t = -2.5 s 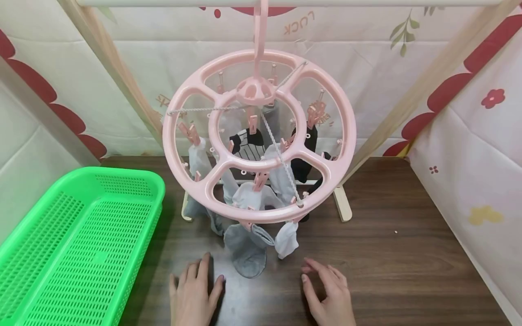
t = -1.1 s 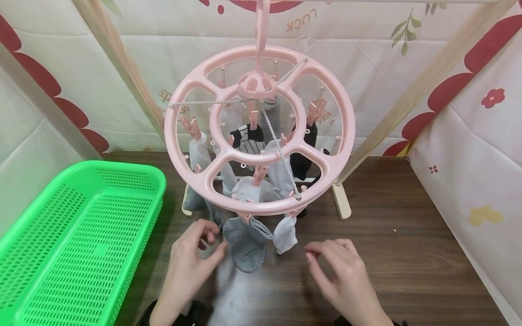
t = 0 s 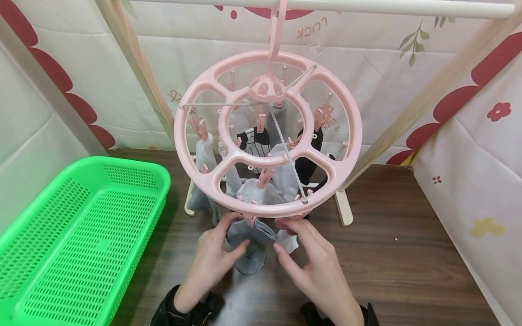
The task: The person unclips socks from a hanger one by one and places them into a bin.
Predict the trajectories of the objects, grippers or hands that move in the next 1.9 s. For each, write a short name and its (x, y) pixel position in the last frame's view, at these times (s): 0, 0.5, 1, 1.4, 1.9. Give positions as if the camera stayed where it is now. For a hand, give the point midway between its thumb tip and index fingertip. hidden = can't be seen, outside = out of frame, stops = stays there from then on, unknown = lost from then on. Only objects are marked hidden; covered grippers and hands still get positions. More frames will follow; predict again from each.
light gray sock: (251, 244) (252, 247) (255, 250) (252, 251) (238, 245)
left hand: (254, 230) (256, 234) (258, 238) (255, 237) (235, 229)
right hand: (285, 232) (272, 223) (265, 216) (271, 212) (283, 207)

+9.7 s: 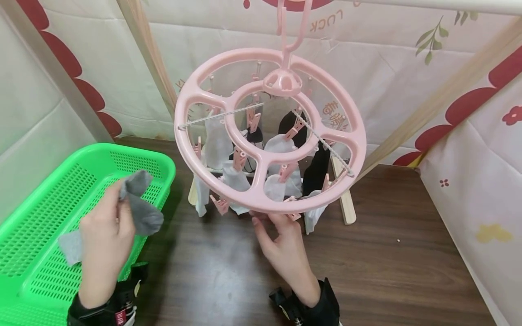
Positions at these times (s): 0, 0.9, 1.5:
darker gray sock: (140, 203) (123, 226) (123, 226)
left hand: (133, 190) (92, 198) (125, 198)
right hand: (261, 215) (252, 227) (269, 226)

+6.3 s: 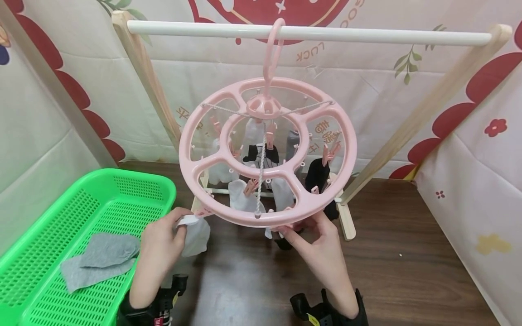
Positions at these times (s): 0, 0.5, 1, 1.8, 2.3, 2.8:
white sock: (194, 235) (158, 224) (116, 230) (130, 255) stops
left hand: (196, 219) (148, 212) (83, 223) (87, 221) (140, 213) (190, 214)
right hand: (294, 219) (296, 217) (296, 219) (288, 227) (285, 230) (276, 216)

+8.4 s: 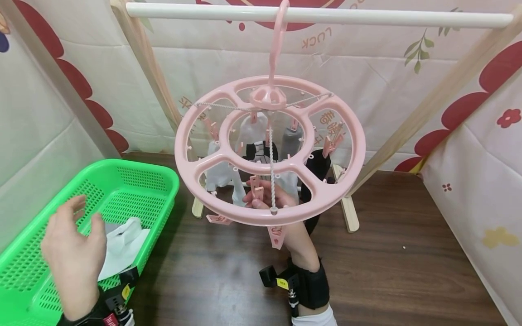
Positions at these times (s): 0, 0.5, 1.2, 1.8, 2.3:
left hand: (97, 204) (130, 200) (146, 198) (160, 198) unknown
right hand: (259, 192) (263, 200) (321, 215) (347, 191) unknown

